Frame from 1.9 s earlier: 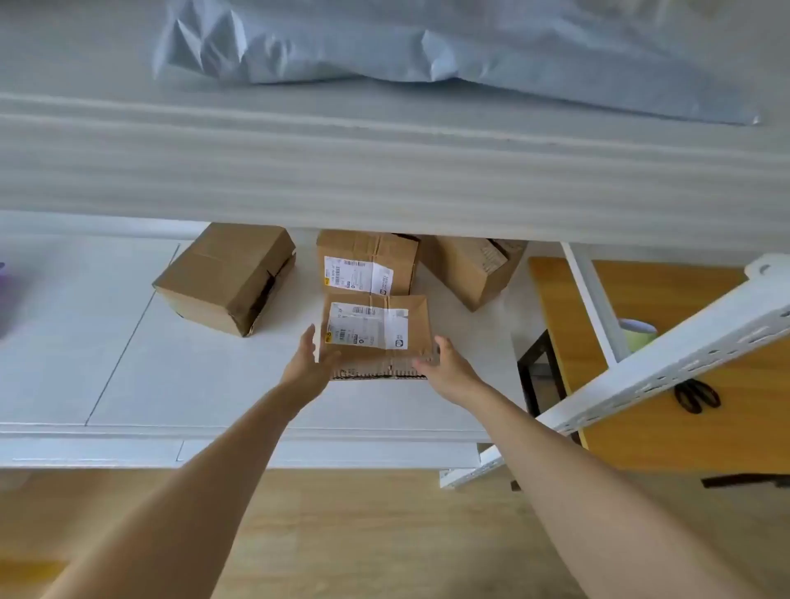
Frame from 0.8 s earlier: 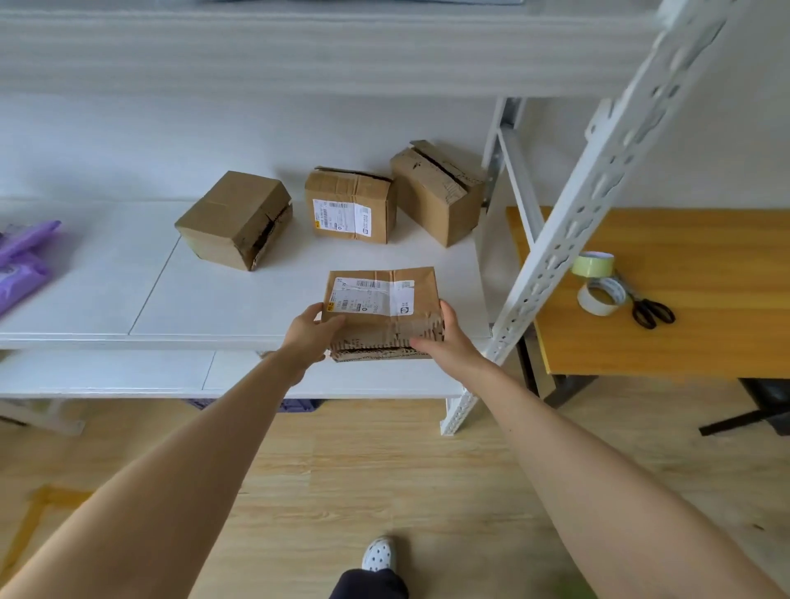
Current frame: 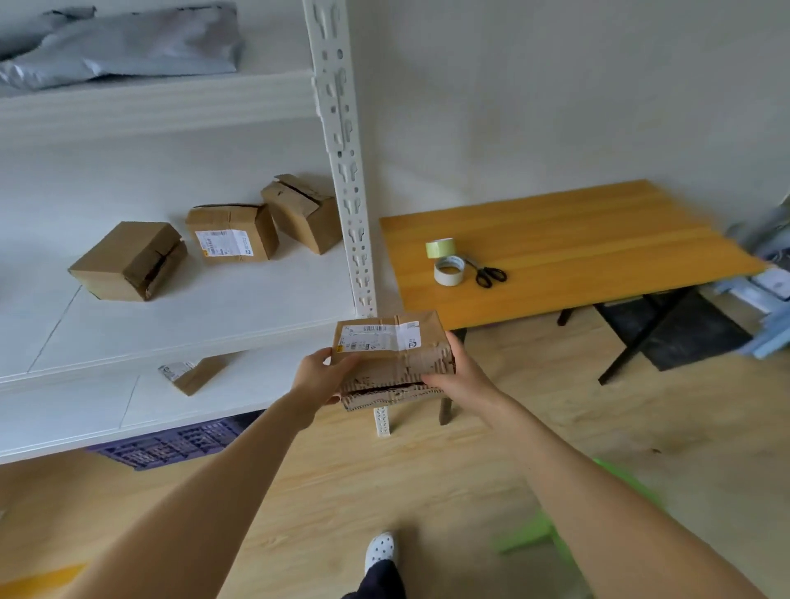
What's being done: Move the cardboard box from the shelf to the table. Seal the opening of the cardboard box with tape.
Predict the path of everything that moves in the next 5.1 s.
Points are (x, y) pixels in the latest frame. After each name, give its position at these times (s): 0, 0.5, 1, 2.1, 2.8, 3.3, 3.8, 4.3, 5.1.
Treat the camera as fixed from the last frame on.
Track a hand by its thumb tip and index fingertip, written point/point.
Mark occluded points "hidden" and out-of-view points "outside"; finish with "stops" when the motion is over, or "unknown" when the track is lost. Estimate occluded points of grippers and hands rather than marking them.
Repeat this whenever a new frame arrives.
small cardboard box with white label and torn flaps: (394, 358) (471, 273) (493, 202) (531, 175) (525, 169) (518, 175) stops
yellowish wide tape roll: (441, 248) (441, 248) (441, 248) (441, 248) (441, 248) (441, 248) (444, 246) (451, 208) (461, 185)
left hand: (361, 350)/(353, 351) (438, 272)/(433, 275) (466, 213)/(463, 214) (503, 201)/(482, 195) (517, 211)/(480, 193) (508, 215)/(485, 194) (449, 246)/(444, 245) (453, 212)/(455, 211) (464, 199)/(464, 196)
right hand: (416, 372)/(442, 327) (491, 295)/(516, 267) (512, 226)/(530, 210) (530, 207)/(536, 193) (527, 196)/(521, 187) (521, 205)/(517, 200) (495, 213)/(488, 212) (464, 209)/(459, 199) (478, 175)/(475, 183)

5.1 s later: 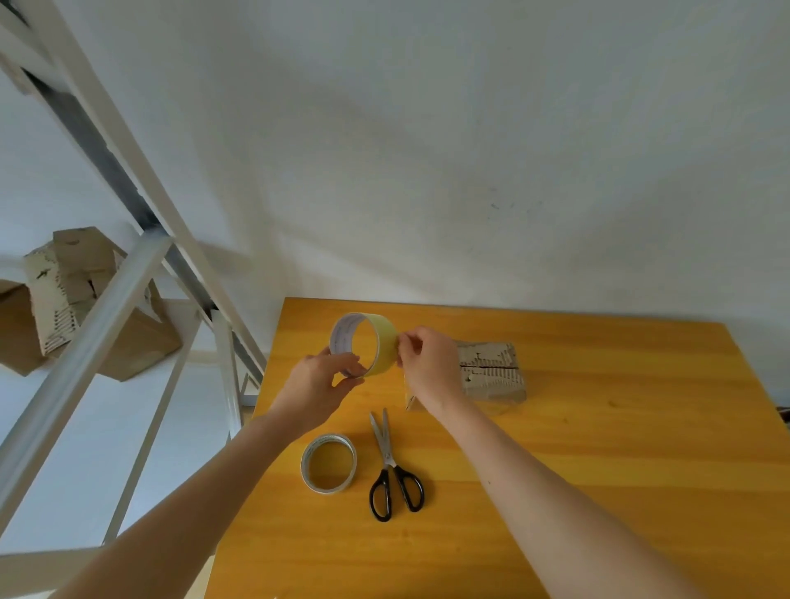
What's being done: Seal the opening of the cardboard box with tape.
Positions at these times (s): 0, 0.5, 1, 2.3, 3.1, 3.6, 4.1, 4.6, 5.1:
yellowish wide tape roll: (364, 343) (383, 344) (414, 331) (429, 316) (442, 334) (438, 337) (438, 333) (438, 322) (424, 331)
left hand: (359, 378)/(362, 368) (382, 377)/(379, 370) (407, 366)/(388, 329) (427, 351)/(430, 288) (443, 357)/(440, 304) (431, 344)/(423, 300) (439, 352)/(429, 303) (442, 349)/(420, 292) (420, 318)/(400, 307)
right hand: (402, 332)/(393, 345) (417, 329)/(419, 339) (425, 310)/(412, 316) (427, 309)/(415, 304) (438, 320)/(426, 314) (444, 332)/(426, 315) (448, 327)/(430, 320) (444, 316)/(436, 309) (445, 320)/(438, 308)

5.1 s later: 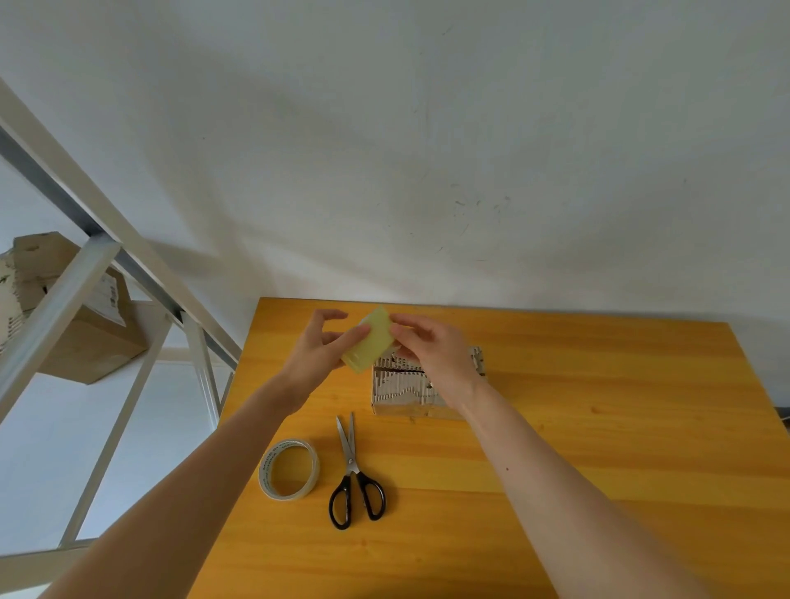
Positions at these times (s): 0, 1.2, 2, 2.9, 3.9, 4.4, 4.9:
yellowish wide tape roll: (368, 340) (378, 338) (364, 344) (367, 351) (344, 361) (327, 364) (333, 366)
left hand: (366, 325)/(352, 313) (385, 328)/(377, 309) (387, 354)/(368, 311) (382, 353)/(372, 337) (363, 338)/(334, 359) (358, 351)/(314, 352) (359, 361)/(326, 371)
right hand: (393, 328)/(390, 314) (376, 348)/(375, 337) (388, 320)/(380, 312) (388, 324)/(387, 321) (418, 340)/(419, 331) (451, 352)/(451, 343) (471, 365)/(475, 359)

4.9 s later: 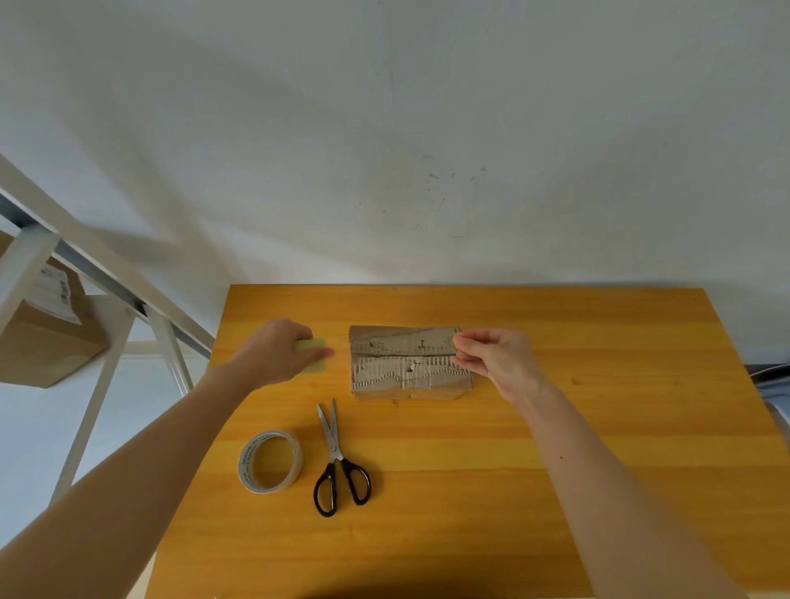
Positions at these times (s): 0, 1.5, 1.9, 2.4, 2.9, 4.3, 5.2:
black-handled scissors: (338, 462) (338, 462) (338, 462) (338, 462) (338, 462) (332, 458) (334, 423)
left hand: (335, 349)/(301, 361) (337, 355)/(300, 359) (338, 355)/(302, 360) (346, 351)/(329, 345) (343, 350)/(335, 341) (332, 351)/(332, 345) (332, 352)/(331, 348)
right hand: (451, 347)/(455, 341) (477, 353)/(481, 345) (471, 354)/(475, 347) (468, 356)/(464, 349) (471, 358)/(469, 346) (334, 477)/(358, 461) (320, 414)/(330, 445)

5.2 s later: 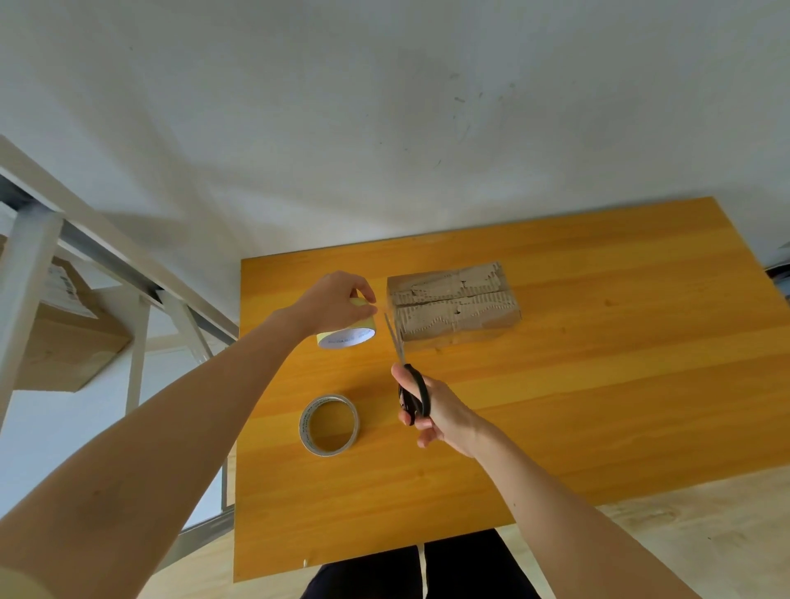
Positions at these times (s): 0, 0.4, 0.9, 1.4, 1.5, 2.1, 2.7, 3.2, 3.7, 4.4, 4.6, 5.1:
yellowish wide tape roll: (346, 325) (346, 328) (339, 333) (326, 338) (327, 339) (339, 337) (363, 337) (409, 339) (447, 359) (455, 366) (450, 365) (458, 382)
black-handled scissors: (406, 369) (395, 350) (403, 352) (386, 375) (388, 375) (393, 391) stops
left hand: (377, 304)/(374, 302) (377, 306)/(374, 305) (372, 312)/(369, 311) (348, 309)/(349, 310) (341, 312)/(350, 311) (350, 315)/(359, 306) (395, 314)/(392, 300) (428, 336)/(417, 287) (469, 352)/(470, 367) (468, 347)/(471, 366) (460, 348)/(466, 359) (463, 352)/(466, 370)
right hand: (389, 363)/(397, 395) (378, 341)/(391, 380) (384, 351)/(409, 377) (378, 385)/(408, 389) (386, 387)/(414, 374) (418, 396)/(418, 387) (394, 293)/(397, 296) (431, 301)/(430, 302) (452, 315)/(453, 316) (478, 281)/(476, 280) (479, 278)/(478, 278) (463, 268)/(465, 270)

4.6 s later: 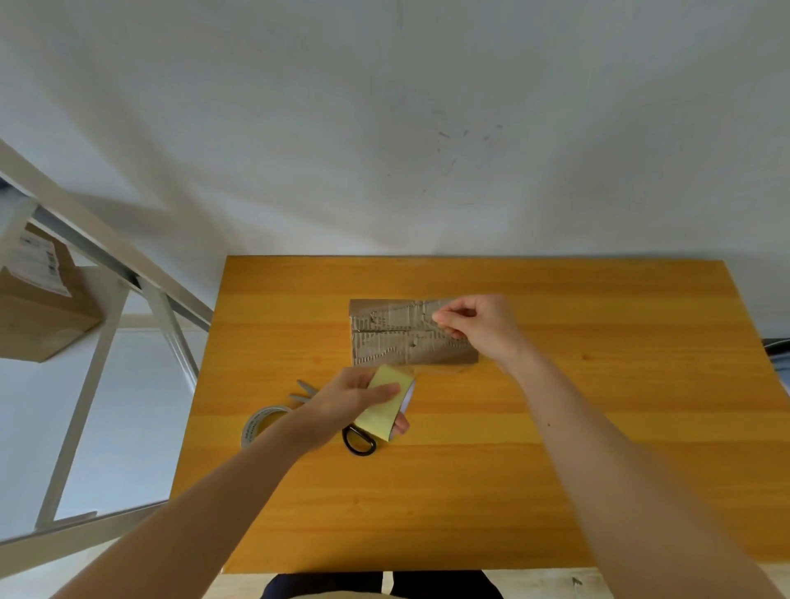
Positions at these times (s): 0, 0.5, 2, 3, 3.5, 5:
yellowish wide tape roll: (385, 403) (395, 419) (386, 416) (346, 382) (337, 373) (340, 390)
black-handled scissors: (343, 424) (343, 424) (343, 424) (343, 424) (342, 413) (407, 410)
left hand: (399, 387)/(403, 399) (407, 389)/(407, 408) (404, 375)/(401, 399) (377, 357)/(360, 354) (369, 357)/(350, 341) (369, 367)/(360, 363)
right hand: (437, 317)/(436, 316) (429, 302)/(432, 304) (405, 355)/(402, 312) (399, 340)/(437, 305) (362, 436)/(364, 420) (389, 418)/(409, 440)

